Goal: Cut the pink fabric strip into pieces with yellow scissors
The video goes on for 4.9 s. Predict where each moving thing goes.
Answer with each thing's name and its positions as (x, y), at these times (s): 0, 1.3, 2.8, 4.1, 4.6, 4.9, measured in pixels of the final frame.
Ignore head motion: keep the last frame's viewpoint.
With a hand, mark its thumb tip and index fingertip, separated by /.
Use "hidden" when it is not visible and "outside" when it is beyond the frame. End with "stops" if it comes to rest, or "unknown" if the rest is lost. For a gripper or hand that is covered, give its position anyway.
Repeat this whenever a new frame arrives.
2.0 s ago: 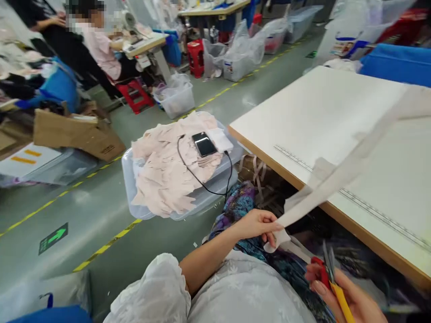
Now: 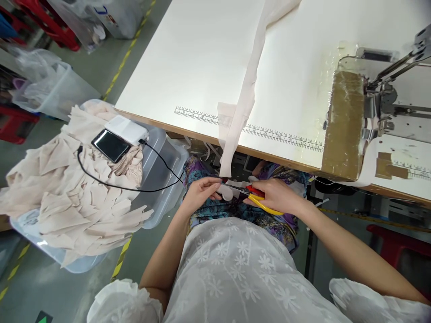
yellow and red scissors: (252, 195) (282, 206) (285, 208) (297, 221) outside outside
long pink fabric strip: (246, 97) (206, 94) (214, 95) (216, 91) (223, 102) (249, 114)
left hand: (222, 184)/(222, 183) (250, 181)/(243, 186) (267, 188)/(254, 191) (223, 48)/(223, 49) unknown
right hand: (243, 200)/(260, 198) (266, 208)/(283, 215) (272, 206)/(293, 214) (286, 211)/(286, 215) (389, 242)/(388, 248) outside

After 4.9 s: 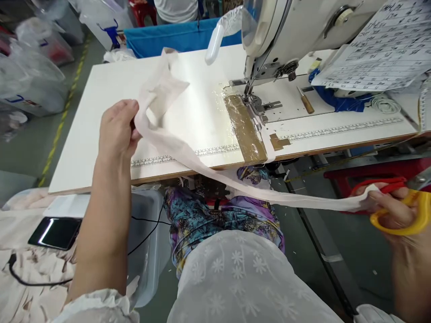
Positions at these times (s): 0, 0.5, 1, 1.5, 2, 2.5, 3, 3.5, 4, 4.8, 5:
yellow and red scissors: (407, 199) (276, 216) (233, 211) (230, 210) (226, 209) (240, 213) (248, 217) (238, 201) (248, 202) (238, 184) (260, 194)
long pink fabric strip: (176, 149) (189, 135) (190, 141) (190, 138) (189, 136) (190, 132) (195, 130) (199, 122) (206, 128) (189, 123) (192, 120)
left hand: (144, 101)/(139, 115) (201, 205)/(202, 209) (202, 208)/(204, 213) (203, 207)/(205, 212) (203, 207)/(205, 213) (188, 194)/(187, 186) (188, 200)/(189, 201) (223, 207)/(224, 208) (228, 206)/(232, 205) (192, 225)/(190, 232) (209, 205)/(206, 204)
right hand: (356, 190)/(388, 199) (269, 220)/(274, 217) (224, 219)/(239, 215) (223, 216)/(237, 210) (221, 214)/(233, 209) (231, 216)/(246, 214) (237, 221)/(253, 219) (224, 206)/(229, 202) (234, 206)/(242, 206) (236, 185)/(236, 184) (249, 193)/(250, 187)

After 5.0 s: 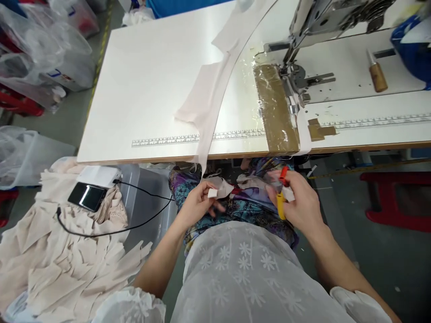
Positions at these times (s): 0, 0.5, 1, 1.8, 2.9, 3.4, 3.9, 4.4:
yellow and red scissors: (281, 190) (265, 205) (246, 202) (242, 204) (285, 222) outside (295, 216) (243, 200)
long pink fabric strip: (211, 94) (209, 99) (203, 103) (204, 103) (206, 136) (195, 117) (189, 114) (189, 119)
left hand: (221, 194)/(218, 192) (228, 193)/(227, 197) (216, 198)/(219, 204) (219, 200)/(221, 207) (226, 84)/(227, 76) (178, 84)/(171, 105) (213, 191)/(214, 193) (209, 195)/(213, 200)
right hand: (269, 187)/(270, 182) (252, 213)/(269, 212) (236, 214)/(253, 208) (234, 207)/(250, 204) (267, 212)/(269, 217) (406, 223)/(412, 226) (281, 215)/(291, 221) (231, 208)/(250, 202)

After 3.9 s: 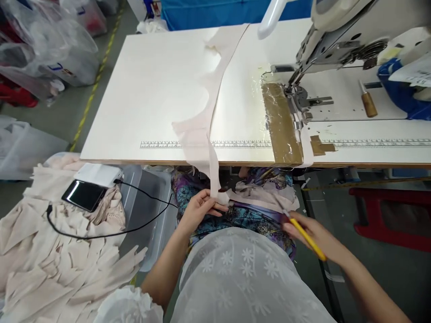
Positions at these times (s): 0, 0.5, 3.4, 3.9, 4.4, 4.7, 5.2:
yellow and red scissors: (296, 225) (248, 207) hidden hidden (248, 203) (248, 204) (241, 204)
long pink fabric strip: (203, 121) (204, 126) (195, 167) (156, 151) (145, 118) (157, 109) (160, 123)
left hand: (219, 197)/(218, 198) (217, 200)/(218, 206) (190, 198)/(190, 193) (202, 215)/(203, 200) (202, 201)/(205, 202) (210, 198)/(210, 201) (209, 198)/(212, 201)
right hand: (283, 224)/(292, 230) (237, 215)/(254, 209) unknown

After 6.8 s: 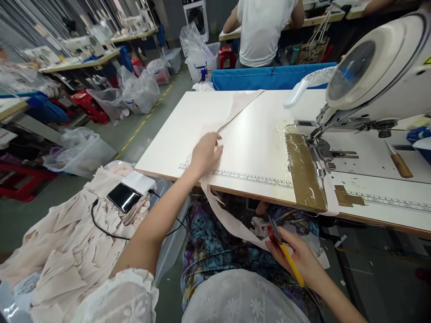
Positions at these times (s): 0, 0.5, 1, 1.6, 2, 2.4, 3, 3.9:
yellow and red scissors: (284, 247) (299, 256) (314, 265) (267, 251) (265, 250) (261, 247) (272, 258) (285, 253)
long pink fabric strip: (207, 166) (228, 155) (232, 159) (241, 166) (244, 167) (244, 163) (243, 161) (220, 158)
left hand: (221, 149)/(221, 144) (227, 130)/(230, 136) (227, 225)/(226, 231) (236, 236)/(236, 240) (239, 239)/(236, 242) (240, 235)/(237, 241) (234, 206)/(230, 199) (244, 237)/(243, 238)

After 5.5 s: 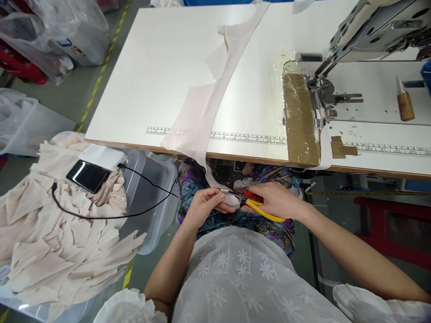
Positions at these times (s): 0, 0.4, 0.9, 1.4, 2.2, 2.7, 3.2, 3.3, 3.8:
yellow and red scissors: (253, 200) (251, 198) (377, 216) (315, 209) (255, 202) (252, 200) (249, 199) (251, 201) (256, 209)
long pink fabric strip: (205, 109) (206, 108) (195, 137) (216, 101) (225, 115) (226, 113) (227, 113) (226, 113) (230, 115)
left hand: (229, 193)/(228, 200) (241, 193)/(238, 196) (219, 93)/(215, 92) (212, 180)/(209, 181) (223, 190)/(223, 195) (225, 191)/(223, 196) (225, 192)/(224, 198) (222, 189)/(221, 192) (222, 172)/(230, 182)
right hand: (245, 202)/(259, 202) (241, 203)/(252, 203) (319, 205)/(319, 207) unknown

